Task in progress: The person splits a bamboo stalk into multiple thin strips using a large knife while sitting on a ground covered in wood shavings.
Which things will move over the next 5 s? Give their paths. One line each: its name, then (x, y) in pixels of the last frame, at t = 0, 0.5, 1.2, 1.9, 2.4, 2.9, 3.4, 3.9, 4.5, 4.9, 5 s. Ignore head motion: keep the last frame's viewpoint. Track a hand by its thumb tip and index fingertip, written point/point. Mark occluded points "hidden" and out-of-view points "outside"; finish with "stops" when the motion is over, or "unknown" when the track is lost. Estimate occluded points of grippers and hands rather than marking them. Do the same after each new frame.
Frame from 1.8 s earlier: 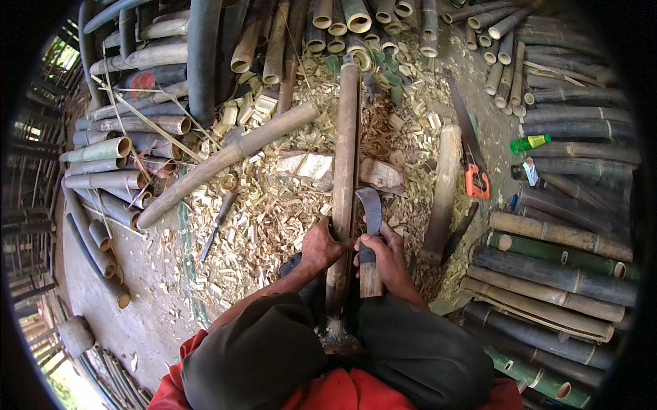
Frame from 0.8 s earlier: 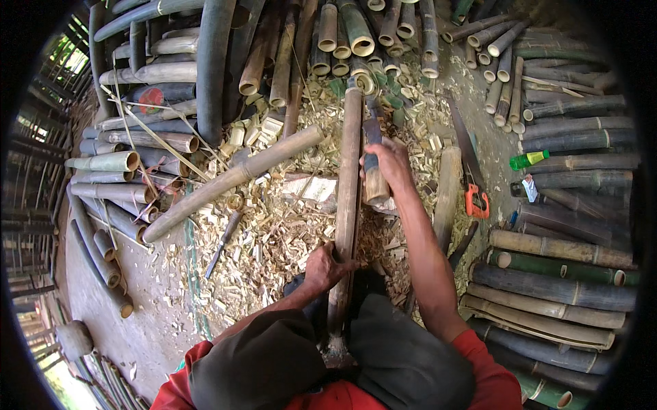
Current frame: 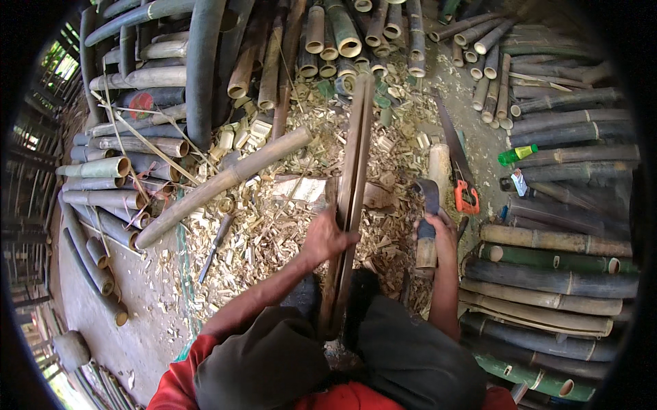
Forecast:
split bamboo stalk: (350, 200) (343, 188) (324, 195) (333, 212) stops
large curved knife with wooden handle: (427, 223) (460, 257) (423, 241) (368, 270) (361, 279) (356, 267) (354, 229) (362, 179) (356, 162) (374, 234) (366, 257)
thin curled bamboo shaving: hidden hidden hidden hidden hidden hidden hidden (306, 148) (313, 168) stops
left hand: (355, 237)/(342, 216) (317, 170)/(336, 161) (335, 199)/(345, 195) (341, 271)/(323, 258) (338, 268)/(325, 257) (337, 268)/(330, 257) (339, 269)/(333, 257) (336, 268)/(328, 256) (339, 271)/(329, 256) stops
right hand: (426, 213)/(423, 211) (461, 249)/(458, 247) (422, 238)/(422, 233) (362, 274)/(361, 269) (358, 280)/(352, 263) (354, 265)/(347, 252) (354, 223)/(348, 221) (360, 168)/(355, 169) (347, 150)/(346, 151) (367, 234)/(364, 223) (359, 261)/(357, 250)

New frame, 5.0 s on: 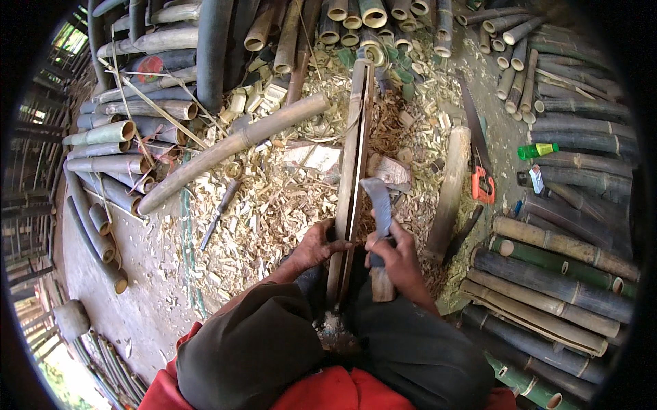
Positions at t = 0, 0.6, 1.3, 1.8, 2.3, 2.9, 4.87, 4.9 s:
split bamboo stalk: (352, 181) (348, 182) (346, 181) (348, 205) (348, 205) (348, 205) (376, 66) (380, 66)
large curved knife with wooden handle: (381, 236) (373, 248) (374, 156) (422, 180) (394, 234) (361, 262) (517, 176) (522, 170)
thin curled bamboo shaving: (333, 139) (333, 139) (333, 139) (309, 167) (249, 126) (243, 129) hidden hidden
left hand: (351, 245)/(345, 226) (353, 243)/(332, 230) (352, 246)/(332, 231) (329, 216)/(320, 192) (274, 144)/(261, 134) (347, 260)/(335, 248) (375, 75)/(367, 58) (379, 75)/(373, 60)
right hand: (373, 239)/(372, 227) (368, 245)/(365, 240) (373, 140)/(371, 134) (423, 170)/(420, 168) (391, 237)/(390, 234) (360, 284)/(362, 256) (531, 152)/(497, 127) (535, 145)/(497, 120)

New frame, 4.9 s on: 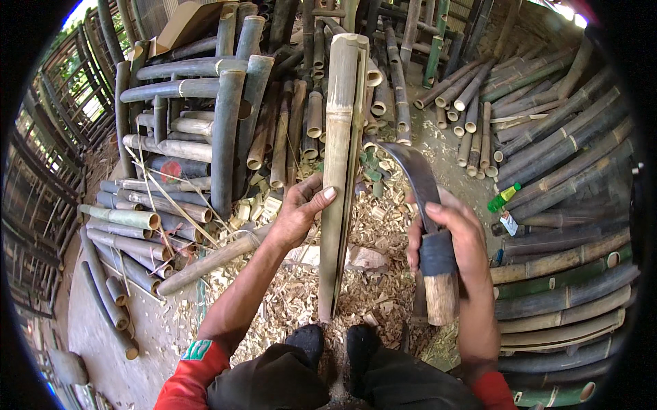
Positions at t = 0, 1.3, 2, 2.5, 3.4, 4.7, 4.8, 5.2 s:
split bamboo stalk: (340, 179) (278, 214) (276, 192) (269, 199) (250, 214) (251, 201) (250, 203) (272, 208)
large curved knife with wooden handle: (432, 225) (362, 337) (321, 183) (307, 197) (342, 332) (399, 270) (404, 296) (395, 309)
left hand: (334, 190)/(335, 175) (251, 181)/(268, 176) (258, 170)/(271, 156) (256, 175)/(270, 161) (216, 178)/(235, 171) (291, 238)/(276, 211) (287, 236)/(270, 215) (299, 233)/(291, 211)
right hand: (433, 205)/(410, 199) (357, 325)/(351, 326) (360, 207)/(321, 167) (344, 211)/(305, 185) (364, 335)/(345, 321) (399, 260)/(403, 241) (397, 287)/(407, 266) (384, 312)/(398, 291)

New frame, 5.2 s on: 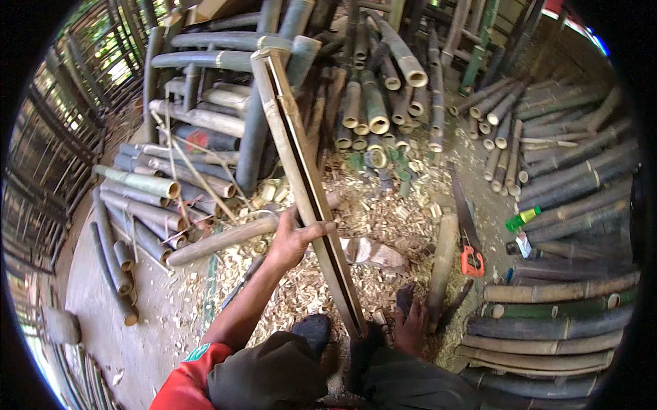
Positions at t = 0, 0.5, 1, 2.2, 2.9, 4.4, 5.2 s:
split bamboo stalk: (307, 195) (468, 204) (462, 224) (451, 143) (462, 122) stops
long tan bamboo pole: (251, 230) (251, 230) (255, 228) (284, 177) (364, 169) (456, 242) (449, 240)
left hand: (330, 224)/(321, 200) (323, 220)/(317, 188) (224, 244)/(222, 232) (281, 255)/(274, 245) (362, 223)/(357, 215) (370, 245)/(370, 228) (370, 243)/(370, 229)
right hand: (393, 311)/(410, 293) (379, 319)/(388, 301) (434, 295)/(430, 293) (446, 171)/(447, 175) (394, 220)/(395, 210) (445, 299)/(454, 292) (435, 303)/(444, 297)

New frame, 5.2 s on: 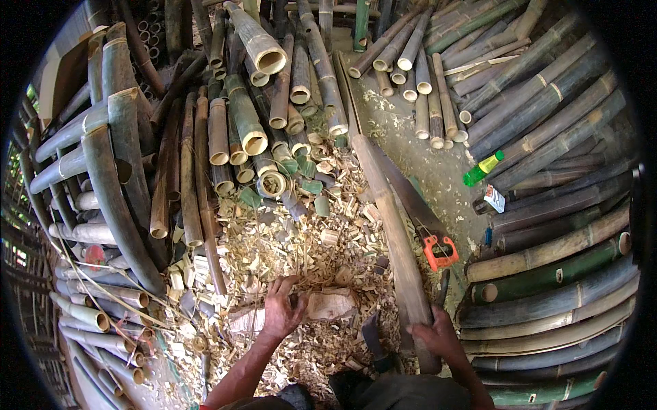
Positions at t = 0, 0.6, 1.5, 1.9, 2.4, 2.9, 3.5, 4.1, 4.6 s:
large curved knife with wooden handle: (376, 343) (376, 343) (376, 343) (376, 343) (376, 343) (376, 343) (376, 343) (376, 343) (396, 302)
long tan bamboo pole: (400, 246) (369, 166) (334, 78) (334, 78) (329, 71) hidden hidden hidden hidden
short pale bamboo piece: (401, 302) (401, 302) (401, 302) (401, 302) (401, 302) (401, 302) (414, 257) (439, 197) (439, 197)
left hand: (304, 294)/(296, 278) (305, 297)/(296, 282) (307, 304)/(298, 284) (314, 299)/(300, 276) (318, 306)/(300, 277) (311, 303)/(299, 277) (261, 348)/(254, 334) outside outside
right hand: (409, 329)/(418, 312) (368, 212)/(378, 196) (322, 210)/(325, 191) (346, 135)/(349, 131) (335, 92)/(344, 90) (352, 233)/(356, 220) (419, 321)/(436, 303) (403, 311)/(420, 308) (398, 330)/(410, 311)

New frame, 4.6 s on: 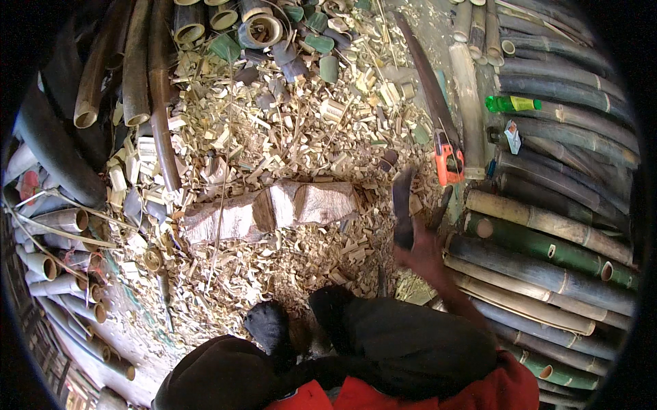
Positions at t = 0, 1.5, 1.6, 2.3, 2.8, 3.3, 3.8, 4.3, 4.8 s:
large curved knife with wooden handle: (403, 215) (405, 180) stops
narrow dark knife with wrapped handle: (382, 282) hidden hidden hidden (450, 219) (425, 137) (471, 219) stops
metal chisel with wooden handle: (165, 298) (165, 298) (165, 298) (165, 298) (165, 298) (165, 298) (165, 298) (167, 301) (177, 273)
left hand: (273, 326)/(269, 327) (265, 312)/(259, 309) (268, 307)/(261, 305) (273, 313)/(264, 309) (278, 318)/(269, 314) (299, 316)/(289, 312) (215, 330)/(202, 326) (180, 280)/(165, 277) (162, 298)/(132, 262)
right hand: (392, 244)/(406, 224) (408, 352)/(416, 347) (409, 340)/(417, 334) (399, 296)/(408, 284) (412, 234)/(426, 216) (417, 146)/(430, 134) (254, 169)/(234, 155) (169, 87)/(164, 68) (220, 292)/(209, 259)

